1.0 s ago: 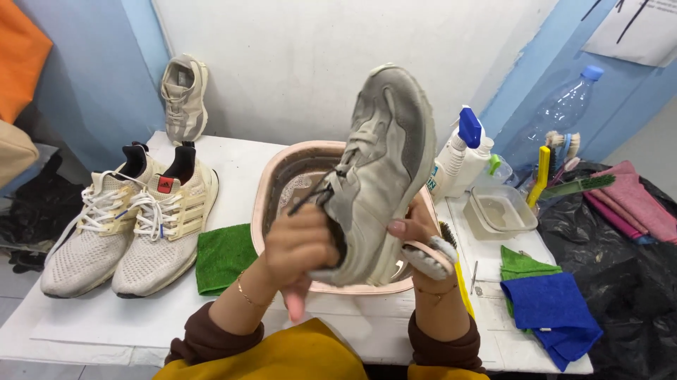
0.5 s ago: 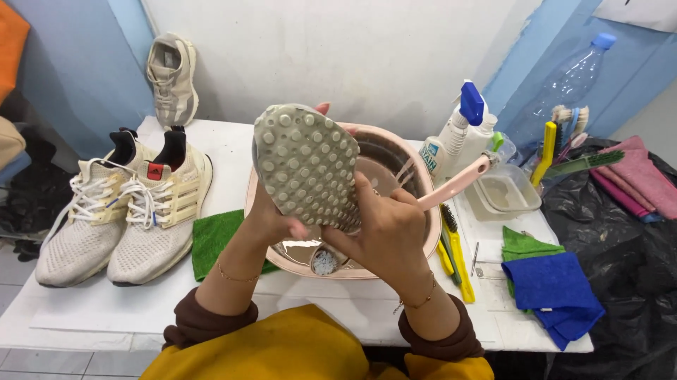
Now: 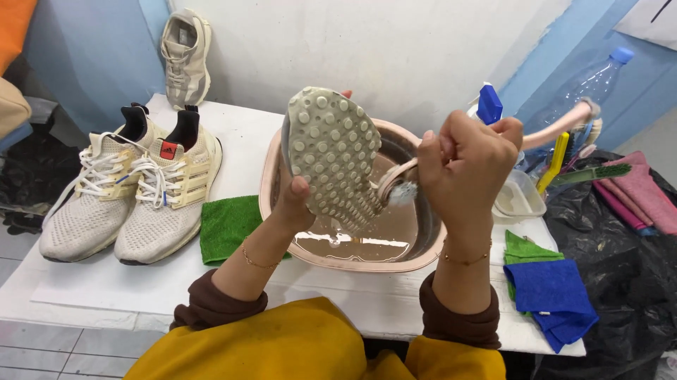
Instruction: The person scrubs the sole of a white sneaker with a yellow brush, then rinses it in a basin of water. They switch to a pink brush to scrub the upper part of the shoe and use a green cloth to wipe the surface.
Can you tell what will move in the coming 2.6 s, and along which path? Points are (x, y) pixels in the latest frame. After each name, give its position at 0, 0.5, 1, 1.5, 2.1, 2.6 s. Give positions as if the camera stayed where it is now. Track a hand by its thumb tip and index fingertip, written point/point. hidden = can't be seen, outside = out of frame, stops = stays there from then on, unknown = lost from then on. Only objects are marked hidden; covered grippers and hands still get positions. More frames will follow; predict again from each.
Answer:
grey-white sneaker with studded sole: (333, 158) (317, 150) (303, 137) (290, 126) (284, 131) (295, 137)
long-handled pink brush: (489, 154) (455, 93) (428, 91) (413, 104) (422, 98) (450, 78)
left hand: (309, 193)/(329, 93) (300, 168)/(283, 109) (306, 146)/(272, 98) (288, 148)/(289, 96) (254, 155)/(248, 87) (248, 145)/(272, 91)
right hand: (424, 135)/(448, 161) (405, 96)/(422, 121) (372, 98)/(388, 117) (347, 122)/(364, 138) (354, 97)/(363, 132) (395, 65)/(408, 105)

